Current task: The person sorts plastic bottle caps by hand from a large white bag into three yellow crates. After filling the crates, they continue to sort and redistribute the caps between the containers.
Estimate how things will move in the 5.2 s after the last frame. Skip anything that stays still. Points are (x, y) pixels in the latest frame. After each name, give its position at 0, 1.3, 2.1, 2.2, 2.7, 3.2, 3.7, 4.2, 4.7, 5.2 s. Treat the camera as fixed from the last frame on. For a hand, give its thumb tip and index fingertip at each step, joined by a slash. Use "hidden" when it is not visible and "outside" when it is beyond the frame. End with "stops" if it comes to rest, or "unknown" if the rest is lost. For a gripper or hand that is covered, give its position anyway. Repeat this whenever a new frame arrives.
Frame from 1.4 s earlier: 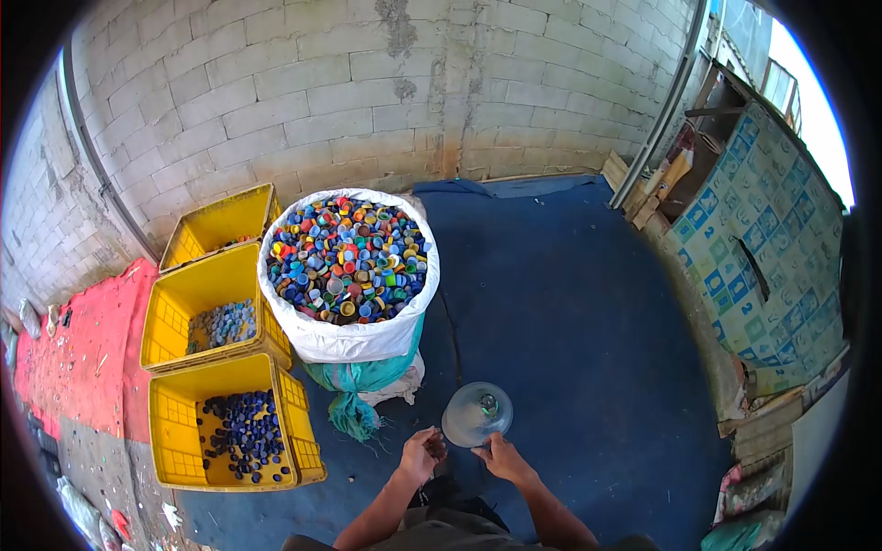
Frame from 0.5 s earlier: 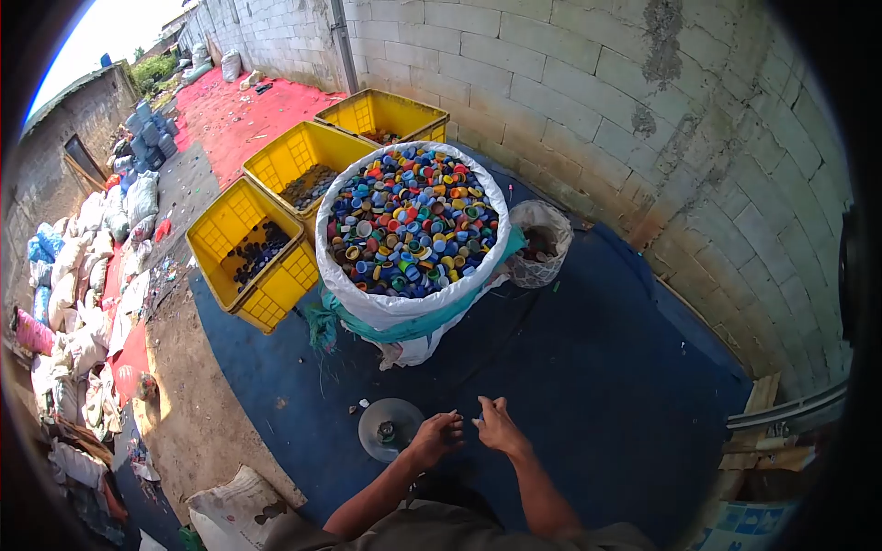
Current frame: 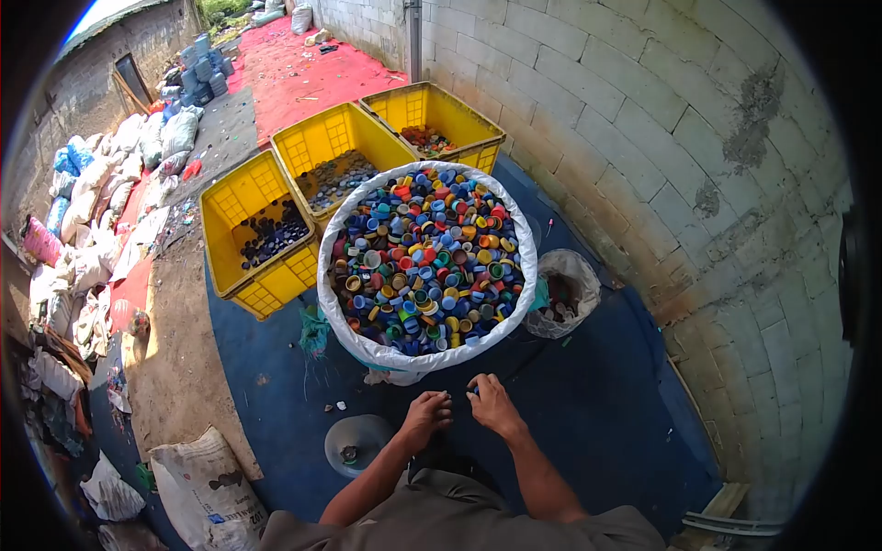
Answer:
dark bottle cap with orange center: hidden hidden hidden hidden hidden hidden hidden hidden (450, 220) (429, 233)
left hand: (444, 394)/(446, 397) (452, 268)/(450, 274) (455, 264)/(453, 270) (457, 269)/(454, 273) (459, 269)/(456, 275) (461, 267)/(458, 273) (483, 226)/(470, 214) (489, 211)/(478, 195) (437, 218)/(442, 216) (408, 237)/(422, 232)
right hand: (470, 393)/(476, 384) (459, 189)/(458, 189) (467, 202)/(469, 197) (475, 199)/(474, 190) (471, 216)/(465, 202) (468, 210)/(468, 197) (523, 218)/(514, 215) (531, 220)/(529, 225) (473, 208)/(475, 203) (438, 238)/(428, 222)

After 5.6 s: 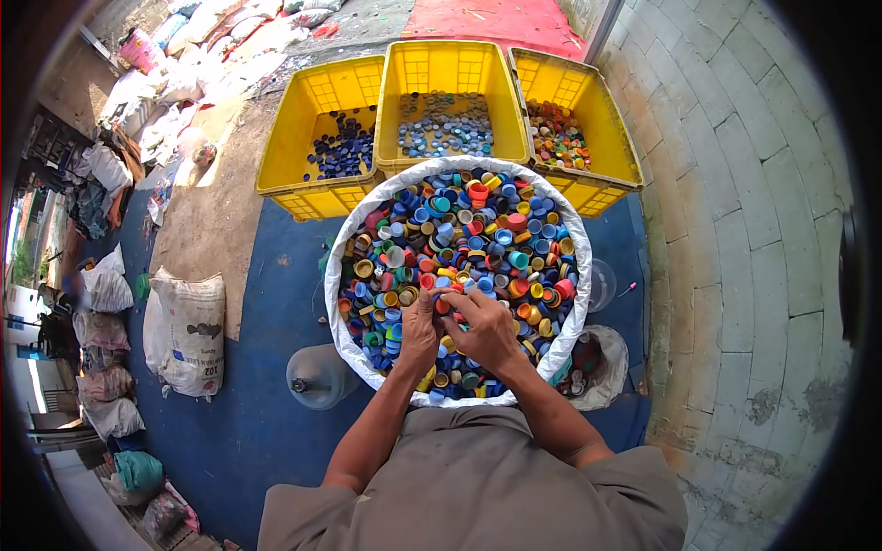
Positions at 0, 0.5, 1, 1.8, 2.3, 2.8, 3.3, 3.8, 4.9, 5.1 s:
large blue bottle cap: hidden hidden hidden hidden hidden hidden (516, 295) (515, 311) (449, 296) (421, 266)
small dark blue bottle cap: hidden hidden hidden hidden hidden hidden (514, 317) (514, 331) (443, 311) (416, 282)
dark blue bottle caps: hidden hidden hidden hidden hidden hidden hidden hidden (397, 310) (367, 275)
left hand: (422, 291)/(452, 291) (433, 287)/(444, 277) (416, 291)/(424, 278) (397, 313)/(403, 314) (385, 319)/(387, 321) (411, 303)/(409, 304) (454, 266)/(436, 253) (455, 265)/(440, 246) (389, 296)/(399, 286) (362, 264)/(371, 255)
right hand: (445, 321)/(447, 300) (448, 321)/(463, 311) (477, 300)/(483, 294) (453, 266)/(461, 245) (463, 265)/(465, 257) (469, 269)/(488, 241) (532, 286)/(505, 285) (532, 301)/(507, 299) (462, 305)/(441, 282) (425, 276)/(413, 260)

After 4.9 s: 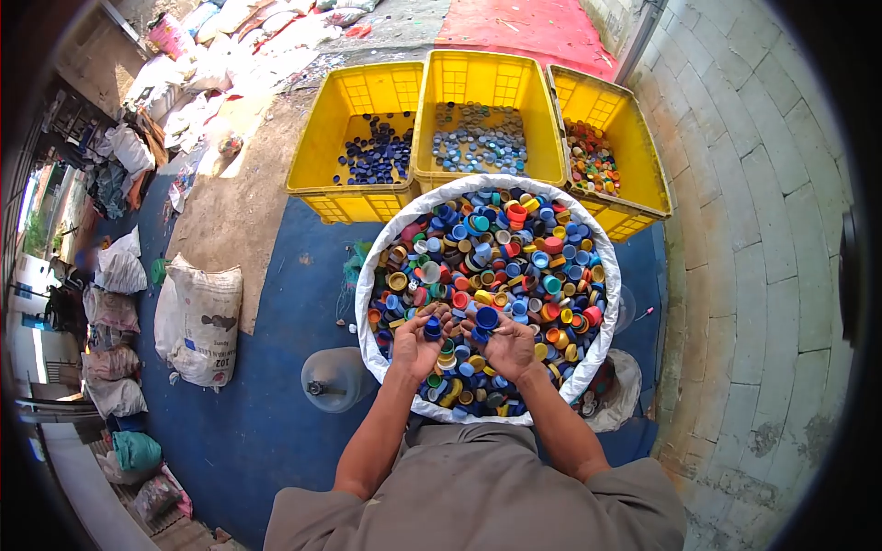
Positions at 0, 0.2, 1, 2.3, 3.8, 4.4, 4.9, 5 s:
large blue bottle cap: (487, 318) (459, 286) hidden hidden hidden hidden hidden hidden
small dark blue bottle cap: (480, 333) (453, 302) hidden hidden hidden hidden hidden hidden
dark blue bottle caps: (433, 328) (403, 290) hidden hidden hidden hidden hidden hidden
left hand: (426, 314)/(436, 304) (400, 279)/(409, 270) (427, 341)/(412, 321) (466, 342)/(465, 332) (470, 357)/(460, 343) (484, 341)/(489, 324) (471, 338)/(472, 330) (462, 338)/(465, 329)
right hand: (500, 328)/(479, 303) (463, 296)/(452, 279) (525, 353)/(527, 338) (505, 353)/(504, 339) (509, 318)/(522, 300) (558, 357)/(551, 341) (520, 339)/(525, 325) (511, 337)/(520, 318)

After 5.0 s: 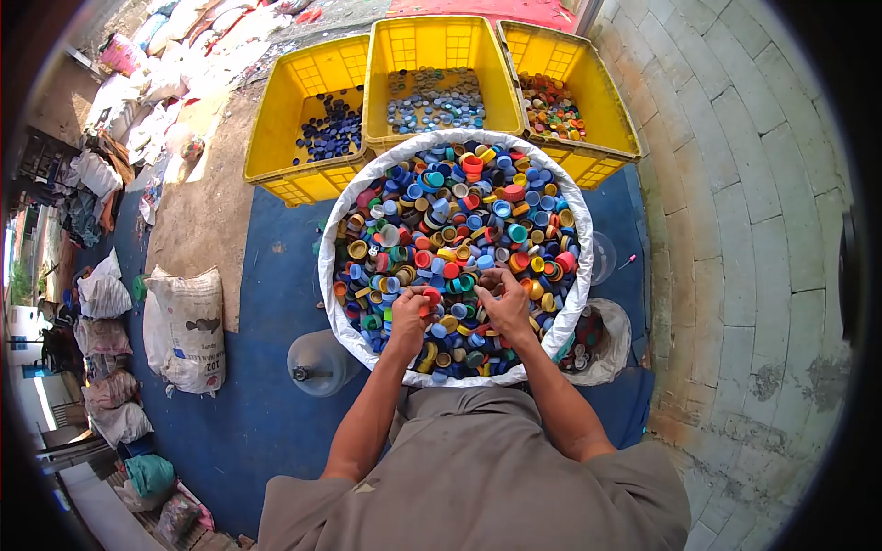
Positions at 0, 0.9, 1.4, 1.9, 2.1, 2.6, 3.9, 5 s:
pair of red bottle caps: (429, 300) (448, 288) (569, 169) hidden hidden hidden hidden hidden
pair of red bottle caps: (517, 296) (509, 268) (597, 183) hidden hidden hidden hidden hidden
teal bottle cap: hidden (518, 233) (518, 233) (518, 233) (518, 233) (518, 233) (544, 306) (547, 222)
dark red bottle cap: hidden hidden hidden hidden (514, 192) (514, 192) (514, 192) (539, 189)
left hand: (427, 298)/(429, 289) (424, 271)/(448, 267) (546, 139)/(571, 160) (455, 179)/(466, 193) (429, 261)/(427, 262) (434, 304)/(432, 296) (506, 236)/(495, 222) (471, 284)/(463, 286)
right hand: (478, 291)/(486, 270) (522, 262)/(506, 246) (614, 192)/(598, 175) (596, 239)/(595, 232) (548, 275)/(557, 270) (509, 243)/(539, 217) (565, 285)/(552, 291) (554, 182)/(539, 185)

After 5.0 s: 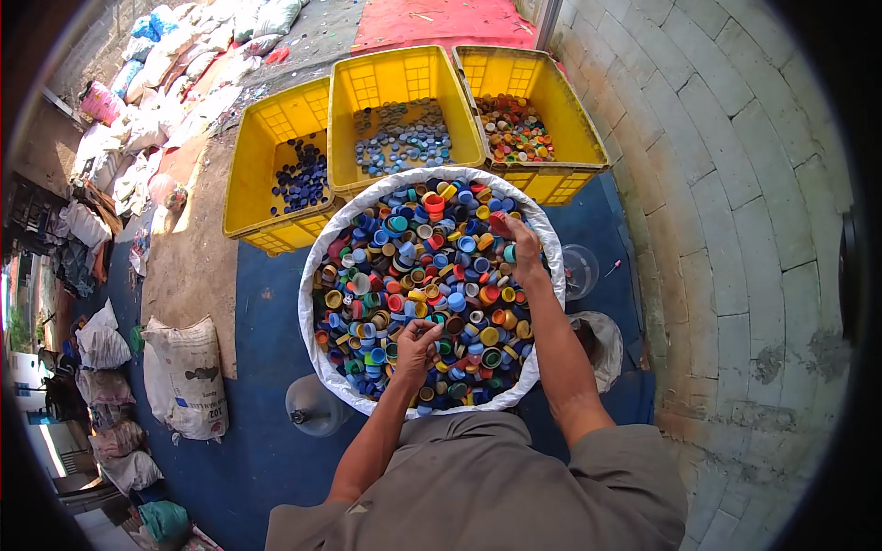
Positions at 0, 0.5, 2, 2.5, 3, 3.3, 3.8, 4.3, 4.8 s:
large pinkish-red bottle cap: (537, 287) (537, 287) (537, 287) (537, 287) (537, 287) (537, 284) (542, 298) (546, 358) (537, 365)
teal bottle cap: (510, 253) (538, 341) (525, 328) (570, 110) hidden hidden hidden hidden hidden
dark red bottle cap: (499, 222) (543, 317) (531, 306) (561, 125) hidden hidden hidden hidden hidden
small red bottle cap: hidden (495, 294) (500, 302) (545, 117) hidden hidden hidden hidden hidden
left hand: (439, 325)/(432, 327) (499, 307)/(494, 286) (487, 297)/(502, 293) (487, 101)/(496, 115) (450, 337)/(450, 328) (466, 350)/(466, 341) (467, 335)/(461, 326) (505, 323)/(499, 303) (507, 319)/(498, 302)
right hand: (511, 214)/(498, 218) (555, 323)/(541, 310) (533, 343)/(530, 298) (587, 159)/(589, 152) (549, 301)/(556, 299) (530, 281)/(553, 285) (550, 295)/(543, 293) (566, 335)/(556, 348) (554, 335)/(546, 351)

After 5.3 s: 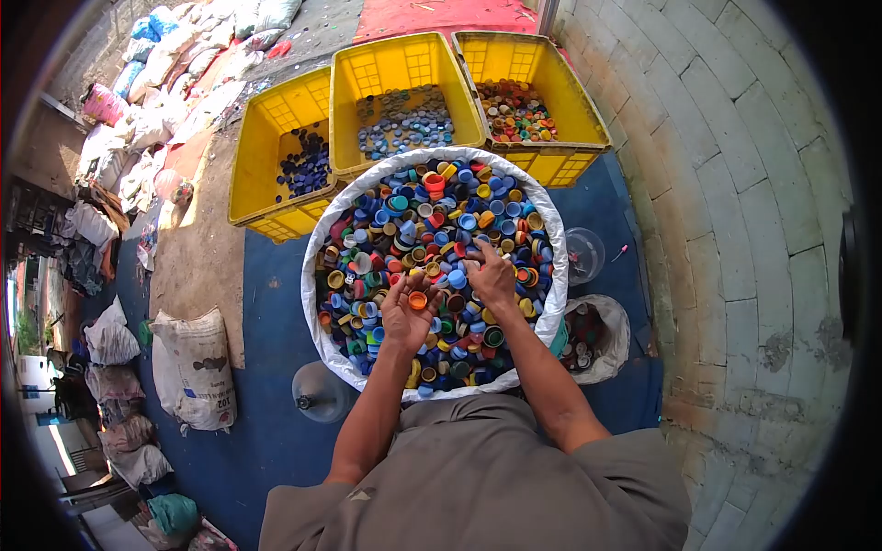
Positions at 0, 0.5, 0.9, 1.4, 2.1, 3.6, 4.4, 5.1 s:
large pinkish-red bottle cap: (528, 329) (513, 314) (499, 301) (513, 324) (501, 312) hidden hidden hidden
orange bottle cap: (418, 300) hidden hidden hidden (409, 276) hidden hidden hidden
small red bottle cap: hidden hidden (487, 287) (502, 309) (486, 299) hidden hidden hidden
red bottle cap: hidden hidden hidden (438, 217) (414, 254) hidden hidden hidden
left hand: (403, 279)/(419, 275) (402, 289)/(401, 287) (433, 235)/(417, 220) (441, 227)/(431, 209) (398, 250)/(416, 247) (364, 237)/(383, 229) (397, 332)/(397, 328) (461, 292)/(451, 264)
right hand: (466, 263)/(477, 241) (457, 254)/(467, 234) (503, 279)/(483, 272) (511, 306)/(501, 296) (505, 289)/(486, 285) (541, 267)/(543, 251) (447, 285)/(463, 259) (533, 307)/(521, 304)

